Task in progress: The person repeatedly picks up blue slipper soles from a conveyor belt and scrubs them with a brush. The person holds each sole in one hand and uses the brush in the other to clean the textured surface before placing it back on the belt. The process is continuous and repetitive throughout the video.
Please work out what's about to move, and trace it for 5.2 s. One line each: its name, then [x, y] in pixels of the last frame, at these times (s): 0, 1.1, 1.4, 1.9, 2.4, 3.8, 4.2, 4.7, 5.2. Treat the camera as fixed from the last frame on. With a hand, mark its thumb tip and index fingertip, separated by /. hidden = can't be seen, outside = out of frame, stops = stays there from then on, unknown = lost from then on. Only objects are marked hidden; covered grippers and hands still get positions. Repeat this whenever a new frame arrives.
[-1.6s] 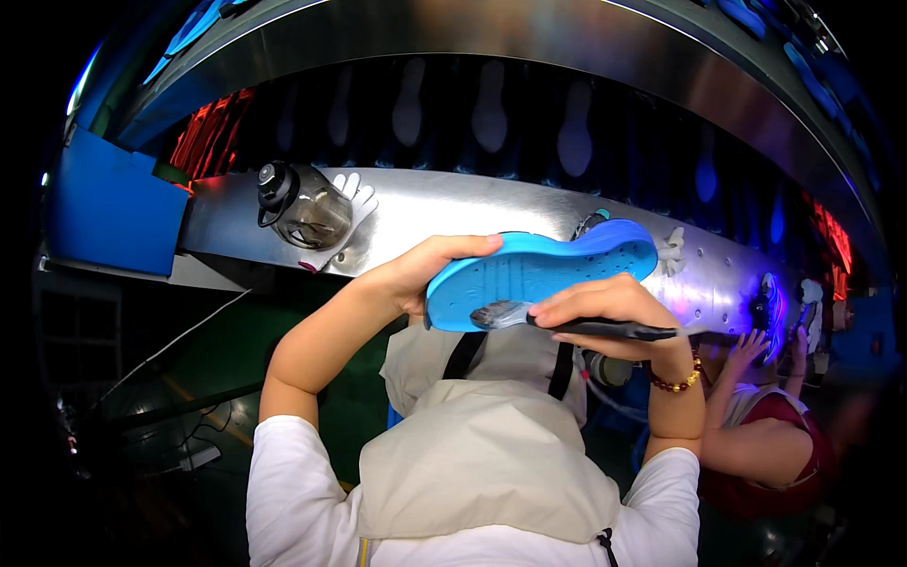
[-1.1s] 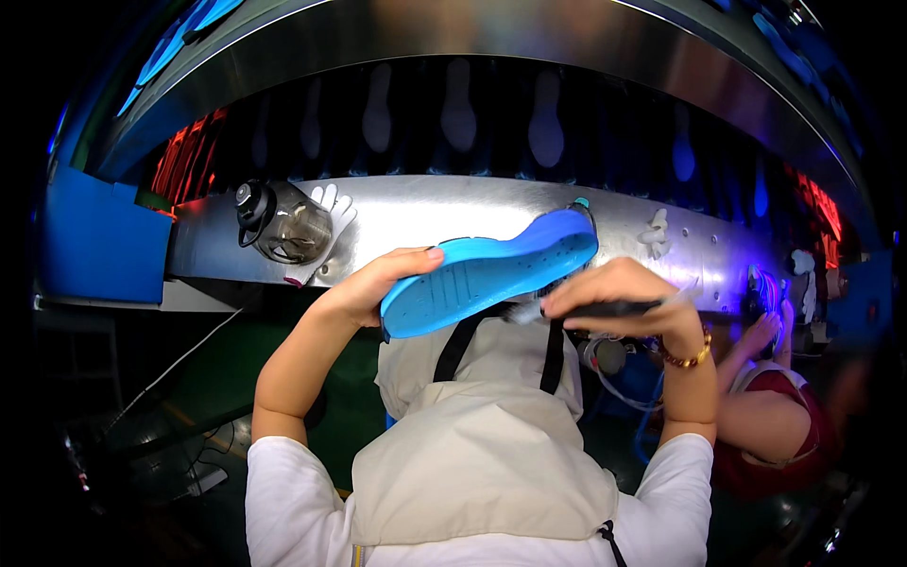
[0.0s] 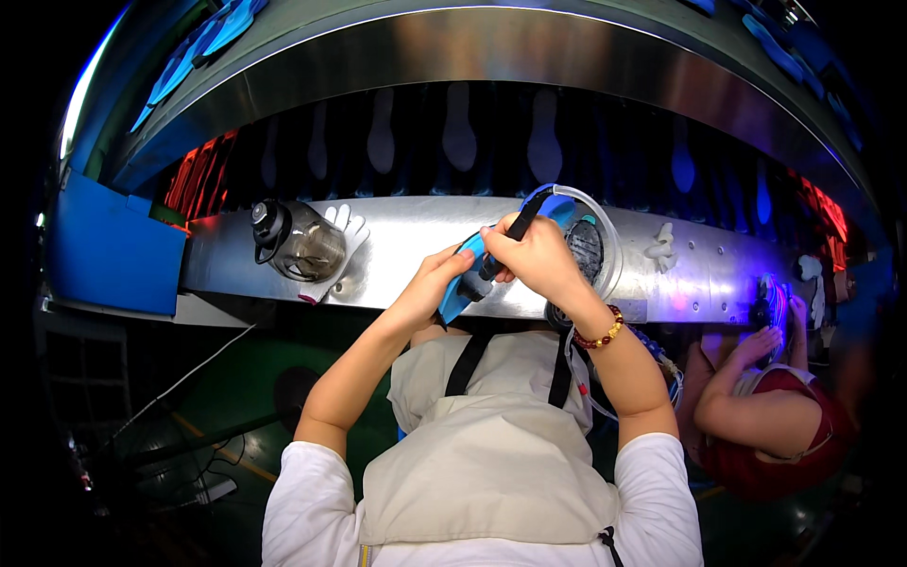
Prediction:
black-handled brush with tube: [507, 241] [501, 253] [501, 264] [498, 274] [555, 257] [619, 272] [619, 266] [569, 244] [516, 303]
blue slipper sole: [489, 258] [475, 245] [476, 248] [466, 232] [474, 238] outside stops
blue slipper sole: hidden hidden hidden outside outside outside [400, 209] [509, 291] [477, 266]
left hand: [468, 251]/[489, 255] [450, 243]/[478, 245] [449, 247]/[474, 249] [414, 240]/[448, 239] [408, 249]/[460, 245] outside [364, 249]/[433, 223] [445, 259]/[536, 267] [423, 247]/[492, 240]
right hand: [484, 231]/[491, 253] [485, 251]/[497, 226] [488, 271]/[497, 243] [498, 274]/[485, 266] [591, 244]/[558, 244] [626, 278]/[625, 261] [625, 271]/[622, 253] [570, 242]/[565, 229] [504, 301]/[501, 286]

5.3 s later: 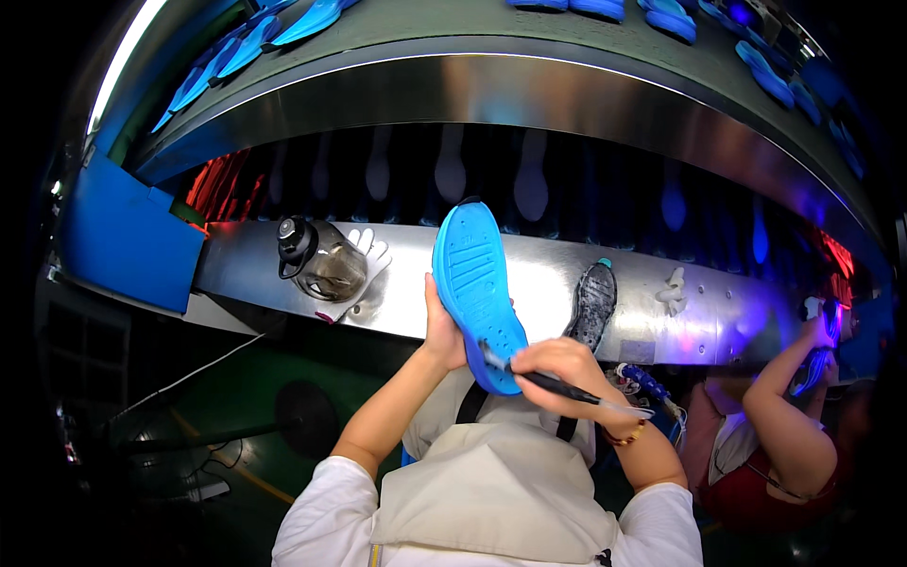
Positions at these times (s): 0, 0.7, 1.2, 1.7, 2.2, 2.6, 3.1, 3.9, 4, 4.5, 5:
black-handled brush with tube: [546, 381] [567, 356] [574, 352] [575, 349] [571, 359] [582, 383] [597, 335] [559, 412] [572, 335] [576, 394] [561, 375]
blue slipper sole: [479, 295] [498, 300] [465, 259] [459, 248] [561, 283] [540, 342] [513, 320] [483, 304] [491, 306] [464, 269] [507, 238]
left hand: [426, 275]/[498, 272] [432, 268]/[525, 267] [384, 255]/[486, 233] [384, 230]/[487, 217] [490, 293]/[538, 282] [509, 313]/[536, 324] [453, 283]/[488, 296] [433, 259]/[508, 264] [435, 258]/[516, 260] [392, 227]/[485, 218] [445, 269]/[497, 252]
right hand: [526, 380]/[520, 367] [547, 367]/[539, 349] [559, 370]/[552, 351] [567, 363]/[557, 345] [558, 385]/[547, 365] [575, 400]/[558, 386] [588, 348]/[580, 328] [542, 403]/[536, 391] [552, 353]/[548, 340] [564, 407]/[550, 394] [550, 380]/[543, 362]

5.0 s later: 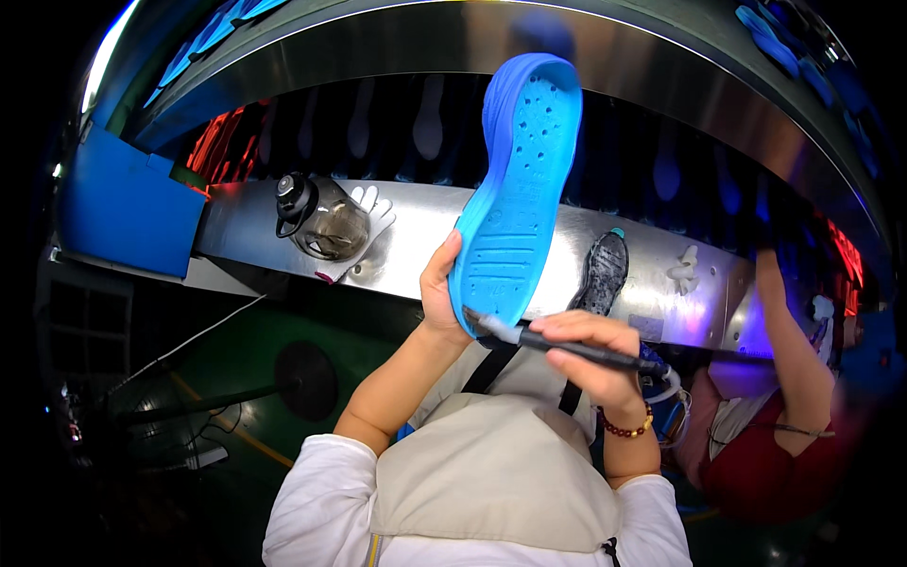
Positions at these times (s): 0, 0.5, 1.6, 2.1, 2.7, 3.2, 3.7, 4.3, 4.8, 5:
black-handled brush with tube: [564, 346] [571, 337] [617, 346] [578, 289] [583, 247] [564, 316] [533, 311] [559, 308] [574, 322] [586, 311]
blue slipper sole: [516, 198] [528, 189] [537, 292] [557, 268] [541, 256] [522, 239] [527, 242] [525, 253] [531, 257] [552, 262]
left hand: [450, 228]/[505, 213] [455, 211]/[514, 202] [500, 268]/[508, 278] [517, 248]/[533, 260] [512, 242]/[529, 247] [470, 221]/[517, 230] [476, 222]/[523, 231] [476, 226]/[521, 241] [488, 235]/[521, 244] [508, 248]/[537, 255]
right hand: [552, 350]/[546, 331] [561, 349]/[555, 328] [600, 352]/[586, 338] [556, 283]/[552, 285] [569, 222]/[566, 248] [552, 322]/[555, 299] [543, 345]/[535, 333] [563, 338]/[563, 325] [574, 338]/[568, 319] [575, 322]/[566, 306]

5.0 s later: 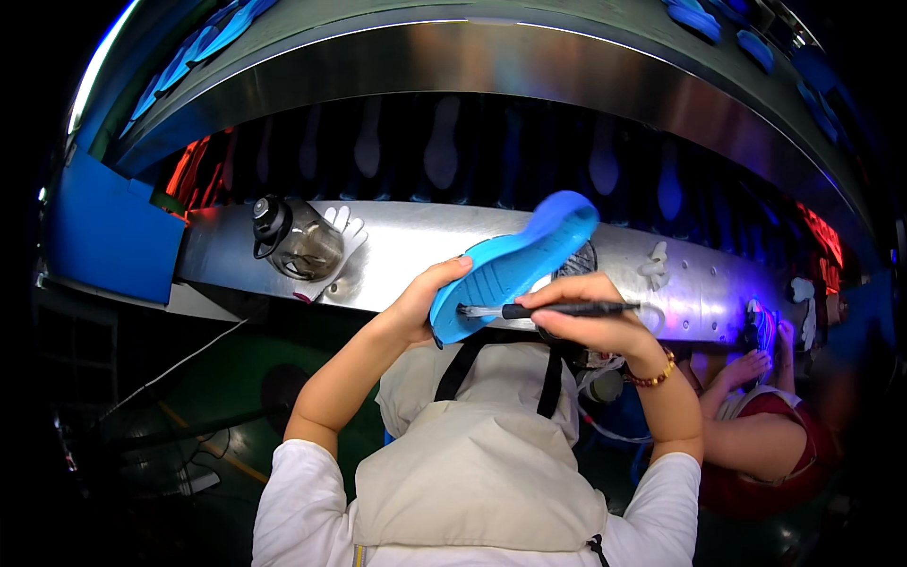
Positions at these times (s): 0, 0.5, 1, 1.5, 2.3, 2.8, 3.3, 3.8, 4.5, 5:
black-handled brush with tube: [550, 309] [540, 288] [548, 283] [537, 265] [635, 295] [600, 290] [615, 301] [622, 300] [618, 289] [574, 230]
blue slipper sole: [513, 265] [514, 251] [506, 240] [491, 250] [473, 214] outside stops
blue slipper sole: hidden hidden hidden outside outside outside outside outside [501, 258] [531, 282]
blue slipper sole: hidden hidden hidden hidden outside outside outside [647, 4] stops
left hand: [470, 255]/[500, 260] [449, 247]/[485, 245] [445, 244]/[484, 240] [437, 254]/[481, 250] [371, 251]/[418, 225] outside outside outside [459, 243]/[519, 259] [472, 253]/[551, 261]
right hand: [539, 320]/[530, 307] [526, 288]/[523, 273] [536, 278]/[533, 265] [523, 266]/[538, 244] [664, 305]/[646, 283] [624, 295]/[607, 278] [637, 312]/[622, 295] [620, 306]/[619, 284] [623, 293]/[617, 275] [561, 226]/[558, 216]

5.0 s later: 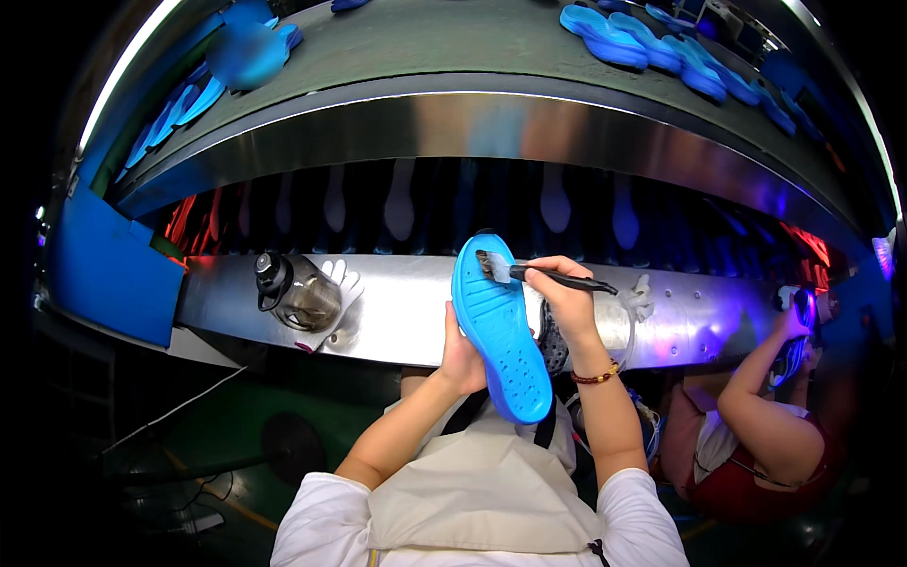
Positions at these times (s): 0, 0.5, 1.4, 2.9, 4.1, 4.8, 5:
black-handled brush with tube: [541, 275] [529, 366] [536, 384] [553, 377] [521, 387] [544, 407] [548, 363]
blue slipper sole: [500, 329] [448, 309] [432, 285] [516, 337] [471, 322] [441, 296] [444, 275]
left hand: [447, 303]/[523, 306] [395, 289]/[466, 288] [362, 281]/[454, 259] [474, 317]/[508, 326] [419, 282]/[491, 285] [365, 258]/[448, 242] [365, 256]/[453, 234]
right hand: [529, 272]/[526, 263] [512, 377]/[506, 364] [525, 401]/[512, 384] [543, 393]/[531, 377] [510, 383]/[507, 373] [525, 421]/[513, 405] [546, 373]/[539, 354]

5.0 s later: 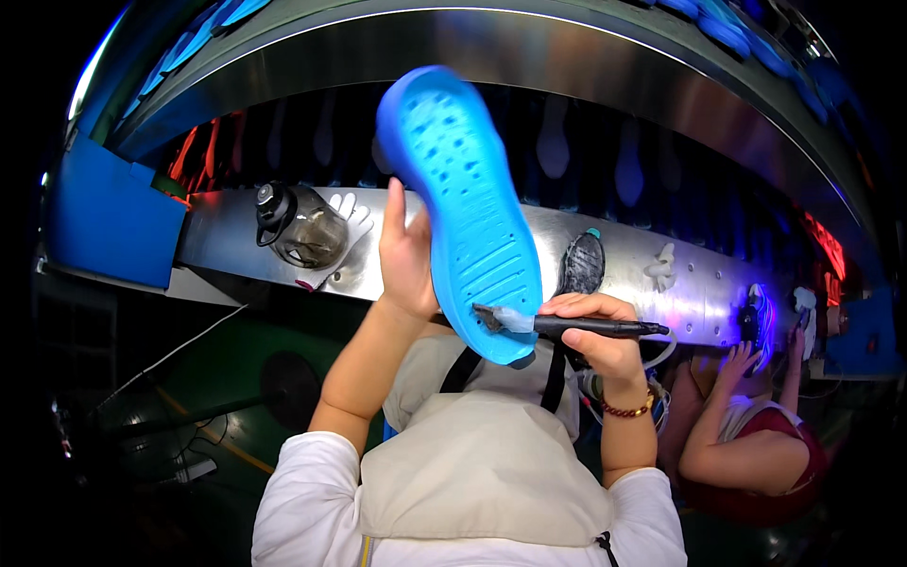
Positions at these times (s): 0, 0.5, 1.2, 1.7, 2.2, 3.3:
black-handled brush with tube: [567, 326] [541, 360] [557, 341] [595, 362] [611, 323] [606, 296]
blue slipper sole: [462, 215] [491, 187] [546, 240] [531, 304] [520, 285] outside
left hand: [373, 189]/[475, 171] [433, 213]/[497, 202] [477, 222]/[526, 238] [501, 272]/[514, 290] [483, 266]/[497, 269] [247, 39]/[291, 9]
right hand: [563, 336]/[559, 315] [520, 367]/[515, 348] [544, 355]/[539, 335] [576, 372]/[562, 361] [593, 335]/[582, 316] [613, 299]/[602, 282]

